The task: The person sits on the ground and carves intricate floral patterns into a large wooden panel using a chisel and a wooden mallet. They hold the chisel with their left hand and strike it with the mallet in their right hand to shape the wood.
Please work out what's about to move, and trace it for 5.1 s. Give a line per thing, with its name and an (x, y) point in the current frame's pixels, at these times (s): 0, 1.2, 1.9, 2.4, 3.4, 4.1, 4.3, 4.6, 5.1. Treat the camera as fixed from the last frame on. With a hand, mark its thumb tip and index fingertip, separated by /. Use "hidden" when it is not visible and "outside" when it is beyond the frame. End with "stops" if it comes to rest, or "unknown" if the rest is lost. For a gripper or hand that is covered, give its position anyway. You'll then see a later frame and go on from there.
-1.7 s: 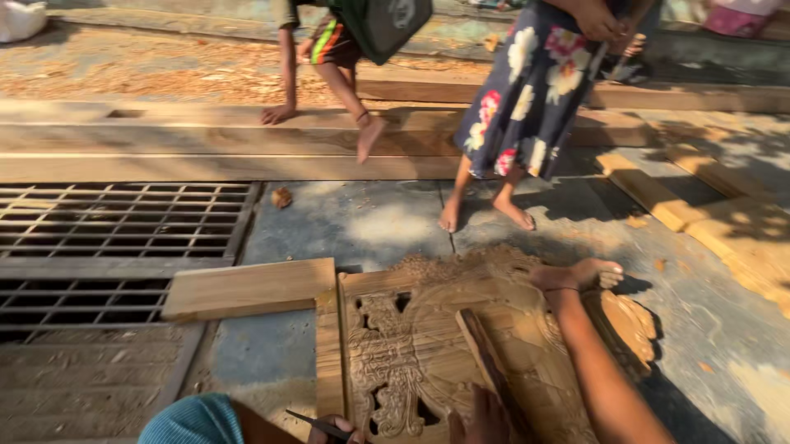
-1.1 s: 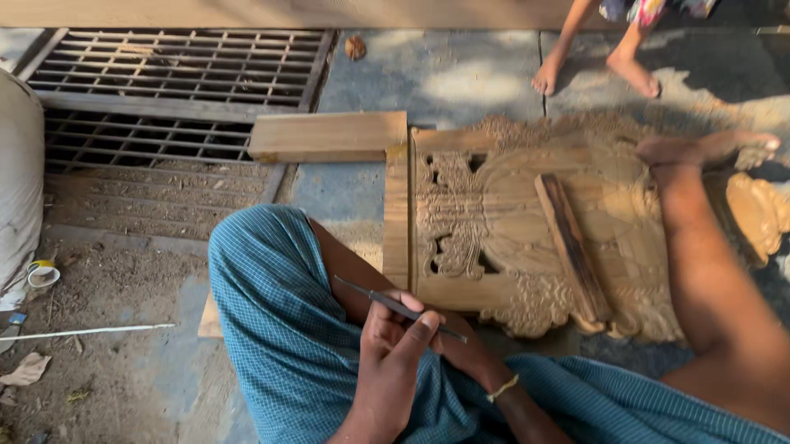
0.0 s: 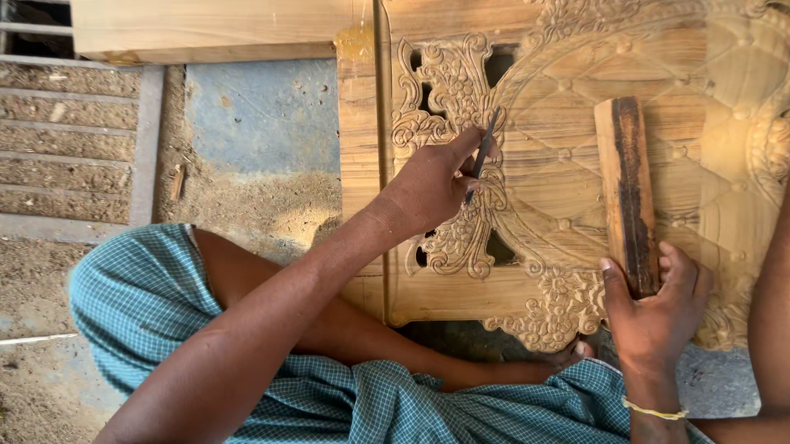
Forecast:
thin metal chisel: (483, 154) (492, 160) (523, 203) (515, 214) (497, 233) (488, 234) (490, 239) (463, 242) (441, 264)
wooden block mallet: (628, 207) (602, 168) (669, 321) (656, 349) (642, 331) (654, 305) (565, 313) (462, 382) (418, 400)
left hand: (475, 180)/(491, 153) (462, 195)/(490, 155) (484, 215)/(521, 202) (489, 212)/(533, 215) (508, 241)/(508, 219) (512, 265)/(506, 250) (511, 280)/(514, 261) (471, 287)/(478, 274) (431, 282)/(443, 272)
right hand: (605, 269)/(656, 260) (632, 245)/(656, 228) (565, 344)/(600, 337) (543, 346)/(571, 345) (515, 344)/(556, 326) (506, 343)/(544, 319) (497, 344)/(532, 319) (492, 354)/(526, 329) (490, 377)/(522, 350)

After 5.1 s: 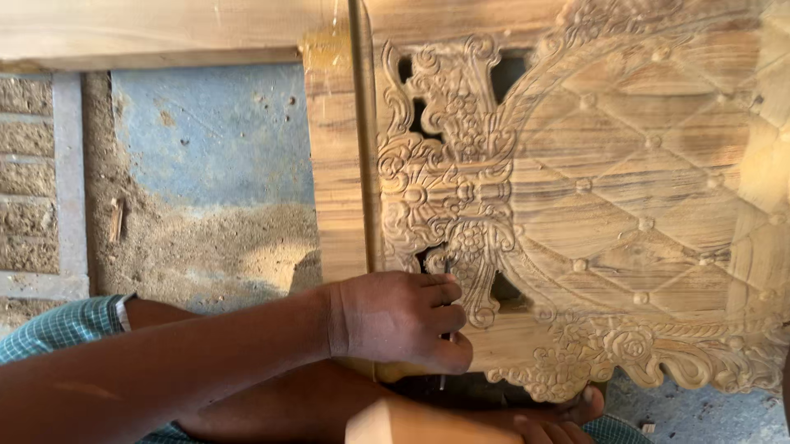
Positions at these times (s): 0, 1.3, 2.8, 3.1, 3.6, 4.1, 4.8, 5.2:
thin metal chisel: (446, 323) (494, 222) (516, 243) (513, 235) (473, 201) (446, 200) (440, 230) (401, 268)
wooden block mallet: (420, 425) (589, 338) (663, 303) (658, 297) (641, 221) (552, 174) (555, 204) (542, 231)
left hand: (434, 343)/(448, 338) (476, 241)/(492, 221) (487, 259)/(513, 251) (482, 256)/(505, 245) (447, 235)/(465, 218) (449, 235)/(442, 208) (444, 235)/(425, 232) (428, 261)/(414, 265)
right hand: (498, 417)/(532, 389) (568, 372)/(597, 342) (657, 363)/(686, 339) (642, 358)/(674, 322) (660, 283)/(689, 230) (605, 238)/(618, 170) (557, 272)/(580, 212) (566, 328)/(592, 261)

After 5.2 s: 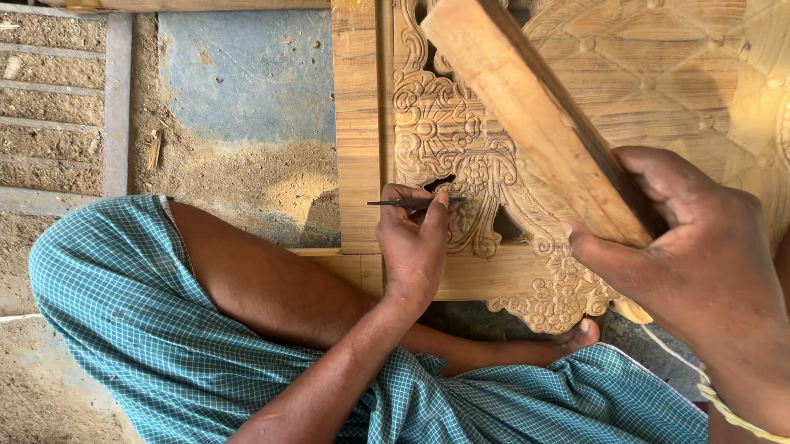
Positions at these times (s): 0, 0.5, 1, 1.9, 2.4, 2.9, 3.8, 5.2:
thin metal chisel: (416, 202) (420, 202) (444, 187) (505, 144) (534, 177) (553, 222) (538, 189) (453, 142)
wooden block mallet: (553, 142) (492, 168) (507, 148) (722, 180) (713, 309) (656, 323) (691, 294) (608, 112)
left hand: (443, 196)/(429, 200) (442, 198)/(435, 196) (448, 193)/(448, 177) (483, 176)/(497, 163) (504, 187)/(512, 188) (508, 215)/(507, 213) (507, 203)/(516, 201) (458, 172)/(454, 146)
right hand: (574, 233)/(601, 170) (553, 243)/(565, 151) (581, 209)/(588, 129) (624, 245)/(655, 193) (625, 317)/(643, 313) (546, 351)/(582, 329) (619, 347)/(635, 333) (628, 194)/(671, 119)

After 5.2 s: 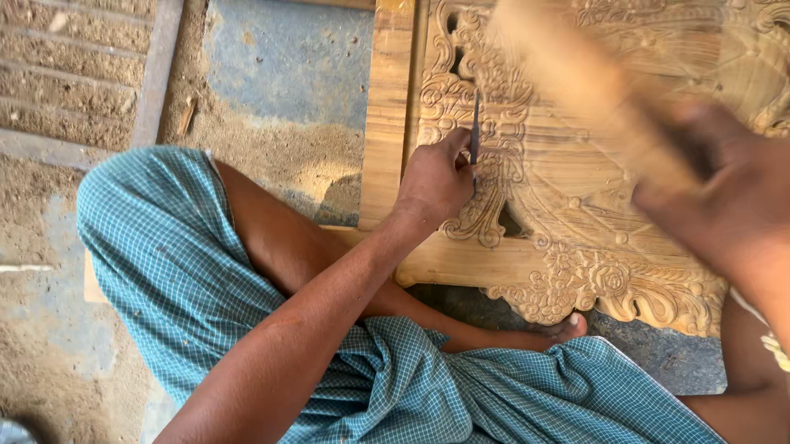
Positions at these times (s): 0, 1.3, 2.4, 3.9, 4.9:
thin metal chisel: (475, 138) hidden (529, 150) (462, 155) hidden
wooden block mallet: (617, 117) (536, 202) (701, 348) (610, 131) (508, 174)
left hand: (477, 165)/(476, 142) (461, 189)/(445, 186) (502, 166)/(514, 162) (454, 172)/(456, 157) (442, 180)/(426, 181)
right hand: (630, 188)/(669, 127) (584, 221)/(574, 178) (654, 346)/(665, 346) (639, 207)/(673, 142) (527, 178)/(516, 145)

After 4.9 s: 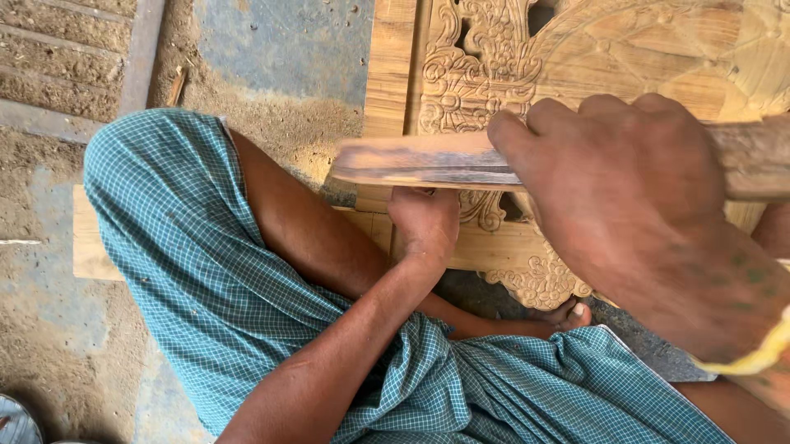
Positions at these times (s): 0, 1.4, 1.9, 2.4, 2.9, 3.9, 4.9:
thin metal chisel: hidden (435, 152) (431, 171) (442, 168) (443, 140) (457, 123) (530, 137)
wooden block mallet: (531, 163) (542, 130) (543, 123) (531, 129) (519, 93) (592, 95) (690, 170)
left hand: (449, 167)/(431, 167) (453, 148)/(441, 137) (457, 164)/(442, 171) (461, 158)/(456, 161) (461, 148)/(444, 140) (470, 148)/(460, 135) (510, 161)/(532, 137)
right hand: (550, 168)/(542, 133) (596, 191)/(601, 102) (595, 184)/(613, 109) (599, 188)/(607, 103) (571, 146)/(577, 84) (594, 160)/(627, 100) (615, 232)/(642, 215)

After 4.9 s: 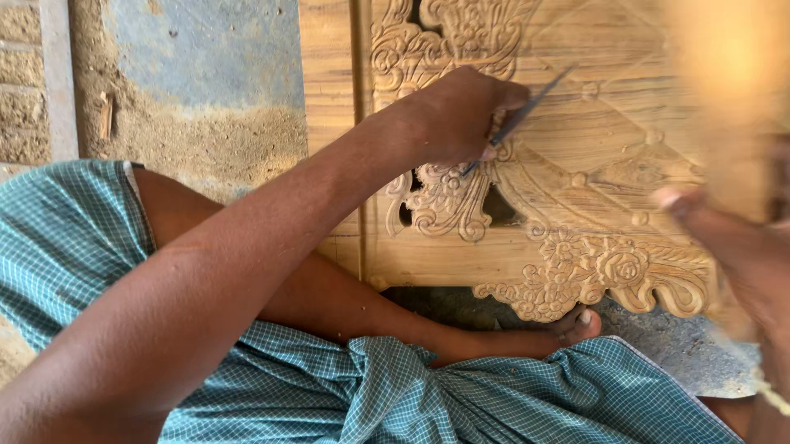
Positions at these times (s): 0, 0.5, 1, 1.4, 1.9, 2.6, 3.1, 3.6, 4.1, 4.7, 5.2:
thin metal chisel: (515, 120) (535, 131) (430, 139) (420, 199) (432, 165) (448, 118) (500, 102) (533, 128) (542, 150) (531, 134) (455, 122)
wooden block mallet: (734, 136) (687, 183) (663, 189) (661, 163) (530, 185) (596, 107) (752, 151) (747, 176) (683, 216) stops
left hand: (492, 152)/(519, 118) (500, 154)/(527, 133) (453, 153)/(440, 150) (449, 179)/(436, 189) (460, 177)/(448, 171) (448, 139)/(451, 130) (471, 148)/(495, 89) (490, 157)/(534, 115) (495, 172)/(515, 158) (511, 166)/(517, 151) (454, 151)/(455, 136)
right hand: (634, 222)/(671, 196) (621, 243)/(656, 230) (609, 258)/(640, 234) (629, 269)/(669, 216) (616, 219)/(611, 141) (627, 170)/(664, 128) (647, 186)/(695, 156) (652, 234)/(694, 211) (629, 276)/(663, 258) (611, 295)/(640, 280) (622, 286)/(656, 251)

